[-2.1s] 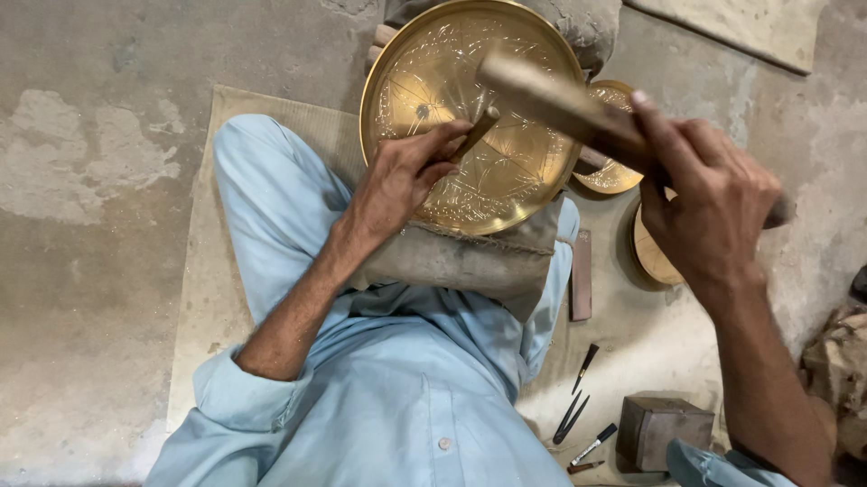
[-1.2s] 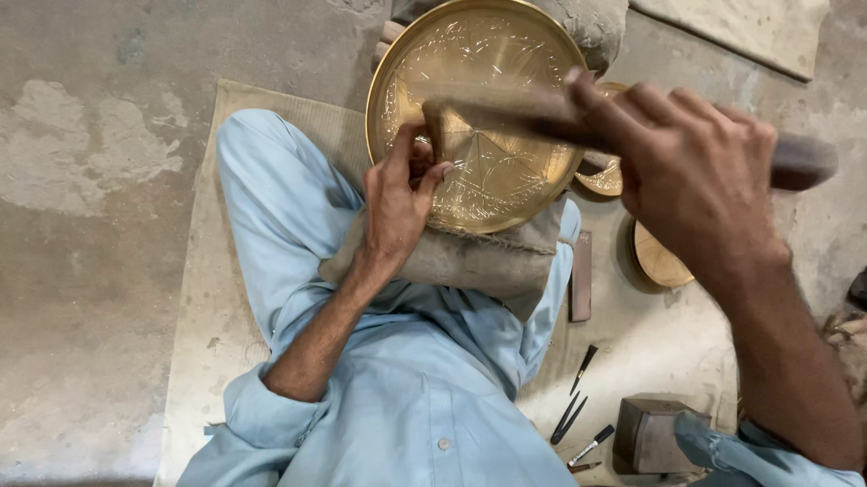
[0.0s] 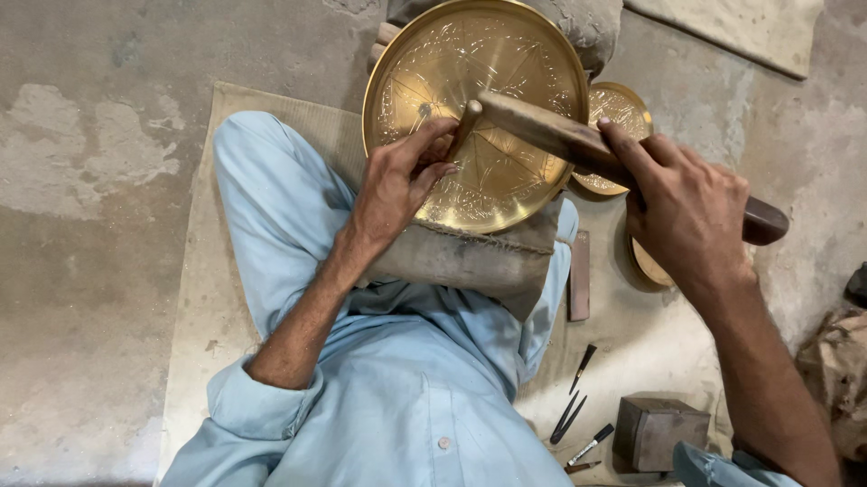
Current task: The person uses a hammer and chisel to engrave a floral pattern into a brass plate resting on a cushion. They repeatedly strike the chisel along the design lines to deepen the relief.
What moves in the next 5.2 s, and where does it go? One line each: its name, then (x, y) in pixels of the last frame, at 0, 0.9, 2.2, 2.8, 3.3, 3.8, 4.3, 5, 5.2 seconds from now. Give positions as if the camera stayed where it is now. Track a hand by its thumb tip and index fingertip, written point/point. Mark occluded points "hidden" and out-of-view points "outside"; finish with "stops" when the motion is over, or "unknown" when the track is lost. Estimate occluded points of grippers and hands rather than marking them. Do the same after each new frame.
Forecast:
long wooden mallet stick: (630, 164) (603, 105) (573, 106) (633, 144) (635, 158) (629, 148) (631, 127) (597, 99) (612, 103)
small metal chisel: (462, 131) (444, 130) (423, 140) (470, 138) (473, 149) (465, 140) (436, 138) (437, 138) (444, 140)
left hand: (455, 166)/(457, 118) (449, 162)/(440, 118) (445, 166)/(418, 140) (452, 175)/(462, 127) (460, 173)/(471, 128) (452, 170)/(460, 126) (447, 167)/(431, 130) stops
right hand: (640, 189)/(613, 130) (631, 156)/(620, 90) (598, 132)/(581, 54) (646, 168)/(614, 109) (642, 177)/(626, 125) (641, 163)/(617, 109) (635, 145)/(593, 92) (623, 142)/(601, 61) (623, 145)/(623, 59)

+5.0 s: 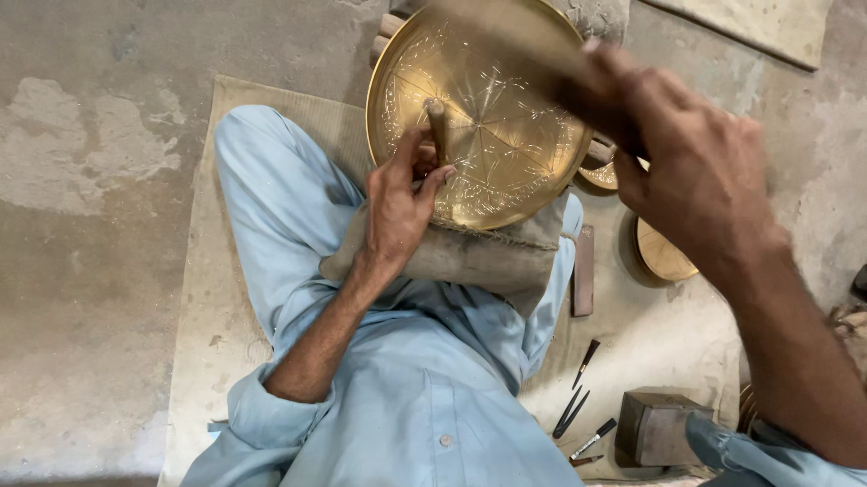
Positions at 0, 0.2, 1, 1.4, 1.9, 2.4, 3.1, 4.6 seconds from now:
long wooden mallet stick: (603, 95) (618, 99) (638, 154) (622, 115) (605, 108) (600, 104) (612, 108) (618, 135)
small metal chisel: (439, 134) (446, 136) (465, 139) (458, 137) (445, 135) (428, 142) (464, 139) (442, 145)
left hand: (452, 167)/(434, 127) (452, 169)/(440, 124) (452, 173)/(458, 123) (454, 168)/(454, 121) (451, 169)/(440, 124) (447, 169)/(424, 141) (456, 173)/(460, 121) (452, 173)/(435, 131)
right hand: (629, 138)/(608, 56) (629, 142)/(631, 54) (649, 172)/(613, 117) (646, 139)/(645, 68) (632, 128)/(613, 64) (617, 121)/(562, 61) (632, 157)/(622, 72) (630, 144)/(584, 95)

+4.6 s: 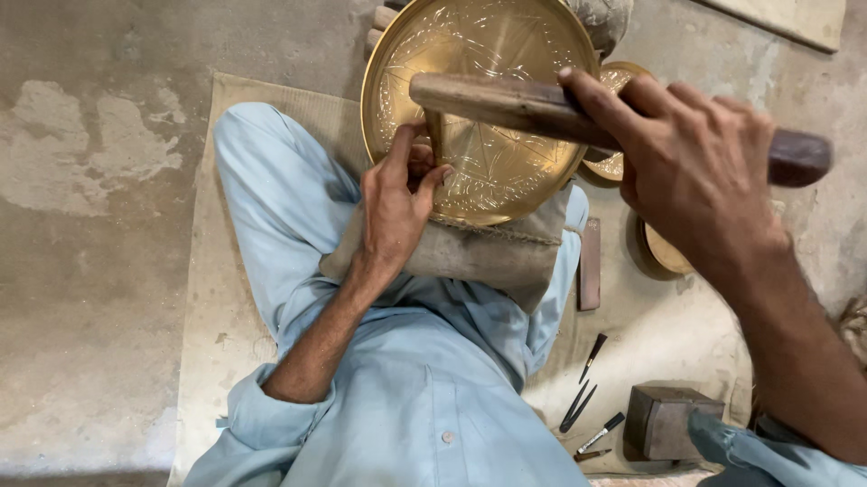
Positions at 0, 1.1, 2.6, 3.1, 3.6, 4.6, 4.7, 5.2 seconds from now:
long wooden mallet stick: (618, 123) (633, 155) (590, 107) (632, 143) (622, 102) (606, 102) (618, 146) (635, 105)
small metal chisel: (438, 138) (460, 137) (429, 139) (443, 133) (446, 136) stops
left hand: (449, 166)/(430, 124) (450, 171)/(452, 118) (447, 170)/(423, 129) (447, 173)/(437, 117) stops
right hand: (631, 132)/(581, 83) (653, 173)/(608, 111) (617, 136)/(579, 60) (661, 163)/(599, 101) (630, 143)/(637, 56) (631, 157)/(626, 69) (641, 170)/(594, 104) (633, 138)/(648, 58)

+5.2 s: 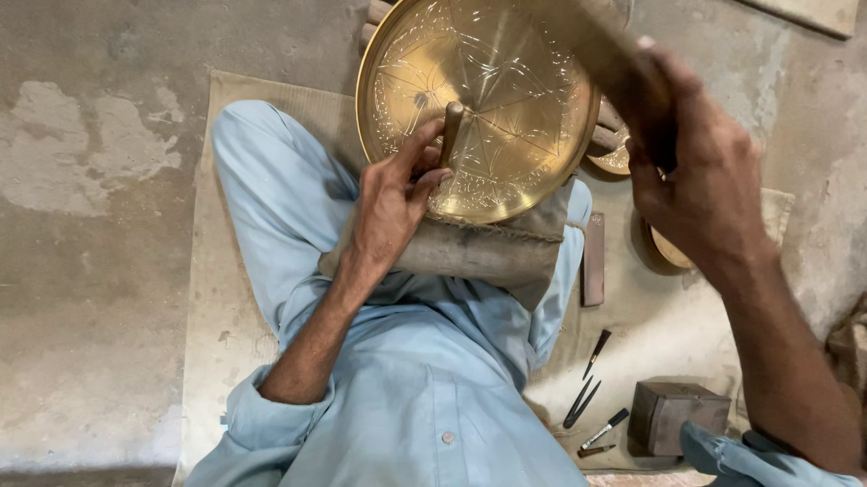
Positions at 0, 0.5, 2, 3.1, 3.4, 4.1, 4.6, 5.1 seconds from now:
long wooden mallet stick: (642, 101) (588, 95) (620, 101) (625, 135) (627, 126) (616, 117) (596, 71) (646, 249)
small metal chisel: (450, 137) (431, 135) (452, 133) (454, 140) (445, 137) (426, 134) (351, 129) (248, 107)
left hand: (447, 173)/(439, 119) (447, 169)/(426, 130) (445, 171)/(441, 120) (445, 176)/(443, 123) (443, 176)/(435, 125) (445, 169)/(420, 126) (375, 148)/(342, 106) (280, 124)/(266, 108)
right hand: (640, 134)/(656, 53) (622, 130)/(594, 34) (622, 158)/(637, 67) (643, 159)/(612, 89) (640, 144)/(599, 80) (613, 124)/(556, 75) (612, 146)/(635, 78) (559, 255)/(581, 250)

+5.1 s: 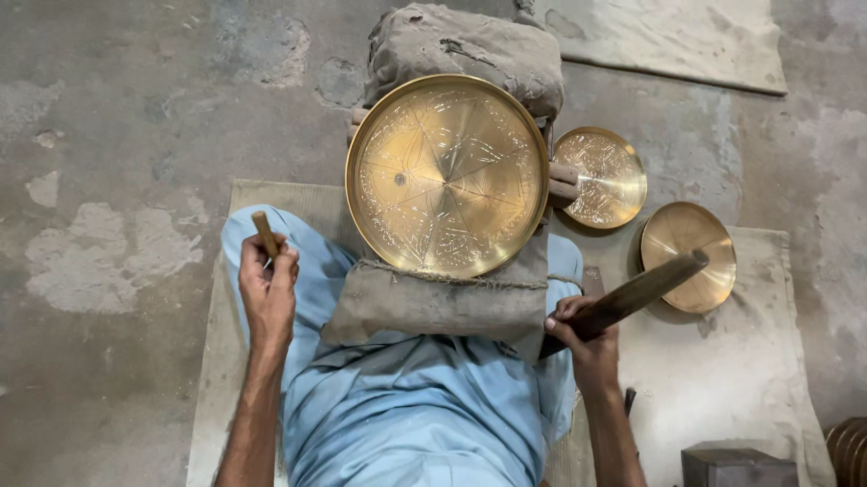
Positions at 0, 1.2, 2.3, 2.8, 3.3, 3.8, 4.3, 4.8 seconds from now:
long wooden mallet stick: (620, 302) (588, 161) (589, 175) (505, 169) (475, 123) (473, 117) (493, 125) (522, 146)
small metal chisel: (268, 239) (340, 249) (343, 188) (371, 179) (370, 180) (370, 181) (373, 181) (378, 183)
large engraved brass plate: (447, 177) (451, 196) (434, 193) stops
left hand: (292, 248)/(282, 238) (362, 251)/(359, 262) (365, 218)/(331, 171) (393, 204)/(365, 165) (392, 205)/(365, 168) (390, 207)/(363, 170) (393, 209)/(367, 175) (394, 211)/(370, 176)
right hand: (546, 322)/(564, 313) (546, 203)/(562, 198) (549, 226)/(567, 215) (520, 224)/(522, 157) (500, 156)/(466, 93) (501, 156)/(455, 95) (518, 160)/(471, 114) (520, 166)/(473, 116)

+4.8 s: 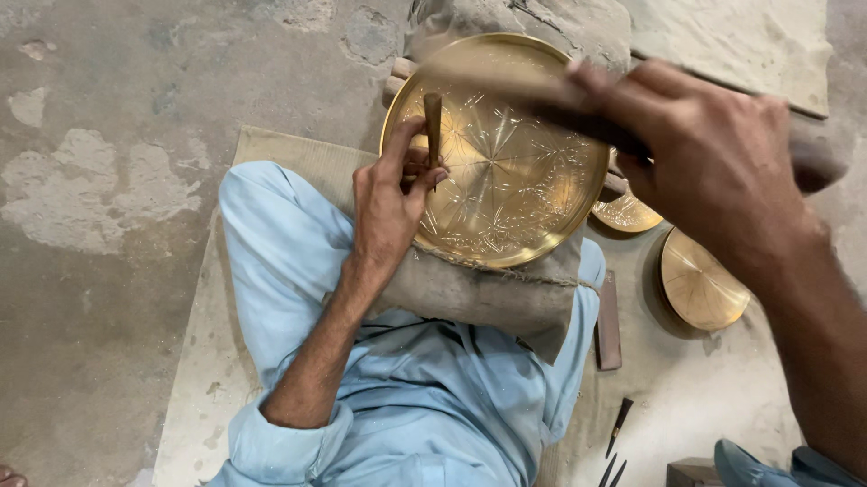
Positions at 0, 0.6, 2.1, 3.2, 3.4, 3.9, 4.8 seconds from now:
long wooden mallet stick: (629, 116) (609, 105) (632, 135) (601, 68) (593, 56) (619, 79) (630, 136)
small metal chisel: (433, 133) (434, 139) (409, 119) (413, 125) (412, 125) (416, 126) (458, 132)
left hand: (445, 168)/(427, 122) (444, 173)/(430, 127) (429, 151)/(404, 104) (437, 154)/(404, 111) (438, 153)/(404, 113) (437, 156)/(410, 110) (454, 173)/(456, 117)
right hand: (615, 140)/(581, 68) (609, 145)/(592, 64) (635, 165)/(613, 90) (604, 97)/(569, 41) (607, 103)/(581, 17) (619, 99)/(593, 26) (650, 187)/(660, 101)

